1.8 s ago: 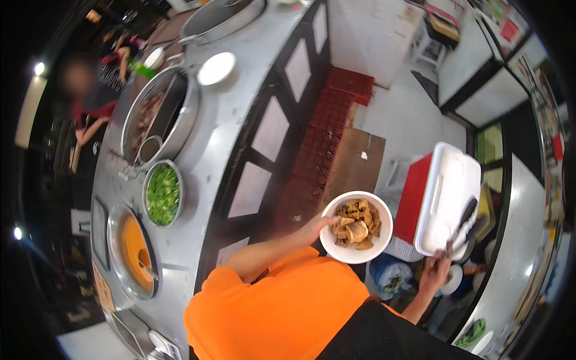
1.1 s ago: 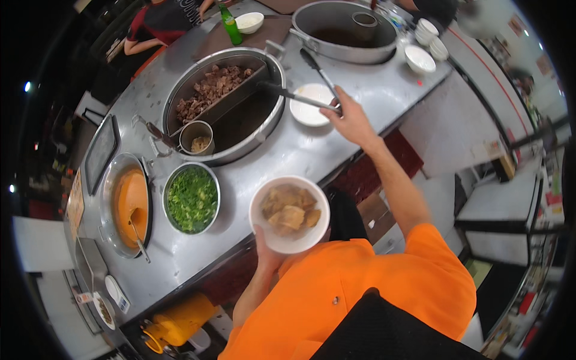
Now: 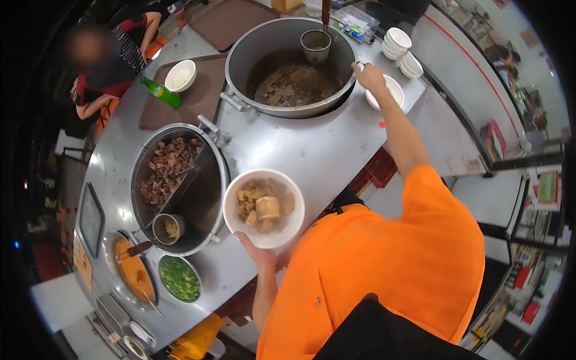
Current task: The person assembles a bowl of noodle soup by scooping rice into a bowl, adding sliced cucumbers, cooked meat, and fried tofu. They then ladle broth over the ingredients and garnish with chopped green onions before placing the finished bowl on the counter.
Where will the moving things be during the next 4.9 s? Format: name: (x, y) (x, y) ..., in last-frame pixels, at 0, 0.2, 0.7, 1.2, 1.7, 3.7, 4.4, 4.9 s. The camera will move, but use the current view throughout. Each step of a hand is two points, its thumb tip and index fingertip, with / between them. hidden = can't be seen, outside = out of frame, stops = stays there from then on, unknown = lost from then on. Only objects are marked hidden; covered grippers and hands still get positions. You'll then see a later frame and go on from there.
white bowl of meat and bone pieces: (264, 208) (285, 182) (296, 150) (283, 140) (281, 130) (294, 87) (284, 82) (269, 108)
long-handled metal ladle: (351, 79) (339, 85) (330, 76) (320, 82) (316, 72) hidden hidden (327, 45)
left hand: (235, 232)/(240, 215) (259, 205)/(263, 192) (275, 175)/(272, 166) (261, 164)/(259, 158) (256, 155)/(258, 148) (265, 99)/(273, 98) (261, 91)/(271, 90) (243, 129)/(247, 123)
right hand: (356, 67)/(367, 69) (350, 66)/(355, 66) (325, 53)/(331, 56) (334, 80)/(342, 77) (326, 77)/(330, 75) unknown

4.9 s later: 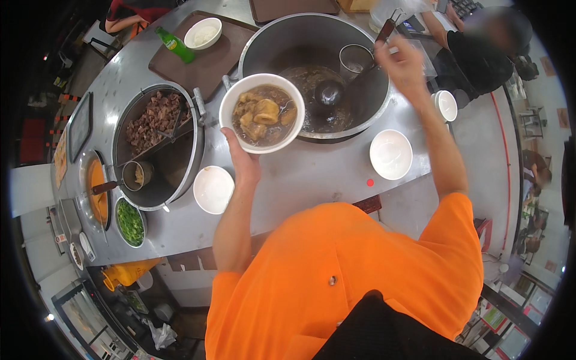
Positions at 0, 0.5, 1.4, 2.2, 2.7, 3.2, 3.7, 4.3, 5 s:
white bowl of meat and bone pieces: (262, 113) (253, 115) (266, 107) (291, 101) (291, 94) (289, 89) (256, 98) (228, 87) (202, 64)
long-handled metal ladle: (357, 78) (326, 96) (384, 43) (331, 37) (349, 64) (363, 37) (364, 95) (351, 121) (306, 104)
left hand: (222, 128)/(236, 117) (214, 133)/(229, 122) (226, 120)/(243, 111) (253, 107)/(271, 101) (252, 101)/(273, 96) (248, 97)/(270, 91) (217, 114)/(240, 102) (192, 106)/(216, 94) (169, 78)/(194, 72)
right hand: (379, 48)/(388, 52) (322, 106)/(332, 105) outside unknown

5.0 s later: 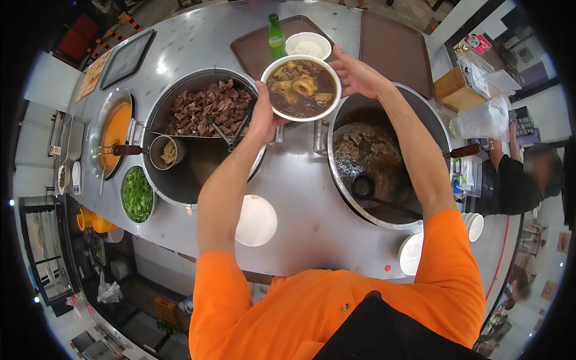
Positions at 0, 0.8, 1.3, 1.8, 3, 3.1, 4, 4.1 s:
metal tongs with black tips: (230, 135) hidden hidden (239, 132) (146, 247) (143, 245) (204, 214) (205, 212)
metal bowl of chopped green onions: (138, 194) (138, 194) (138, 194) (138, 194) (139, 207) (141, 221) (187, 209) (188, 207)
left hand: (259, 81)/(283, 88) (274, 66)/(275, 78) (278, 55)/(274, 67) (243, 140)/(237, 132) (157, 215)/(154, 212) (158, 231)/(154, 227) (201, 229)/(193, 211) (202, 227)/(195, 209)
right hand: (338, 46)/(323, 70) (330, 59)/(320, 76) (326, 58)/(317, 74) (319, 102)/(318, 82) (179, 240)/(183, 215) (184, 239)/(175, 207) (258, 208)/(255, 188) (261, 207)/(259, 187)

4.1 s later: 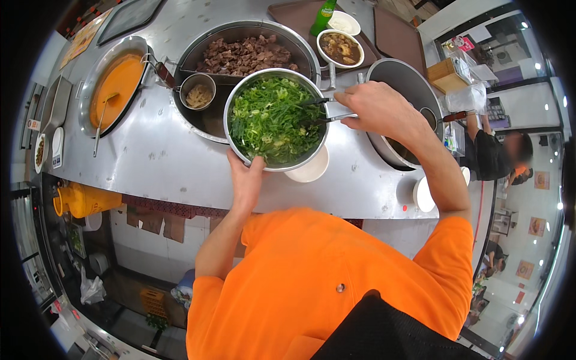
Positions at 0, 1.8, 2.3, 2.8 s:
metal tongs with black tips: (326, 110) (363, 42) (366, 39) (297, 129)
metal bowl of chopped green onions: (275, 120) (288, 84) (279, 90) (271, 124)
left hand: (259, 157)/(242, 143) (270, 120)/(256, 112) (260, 128)/(247, 118) (248, 163)/(236, 146)
right hand: (352, 120)/(352, 104) (376, 50)/(377, 46) (374, 46)/(381, 42) (308, 149)/(314, 122)

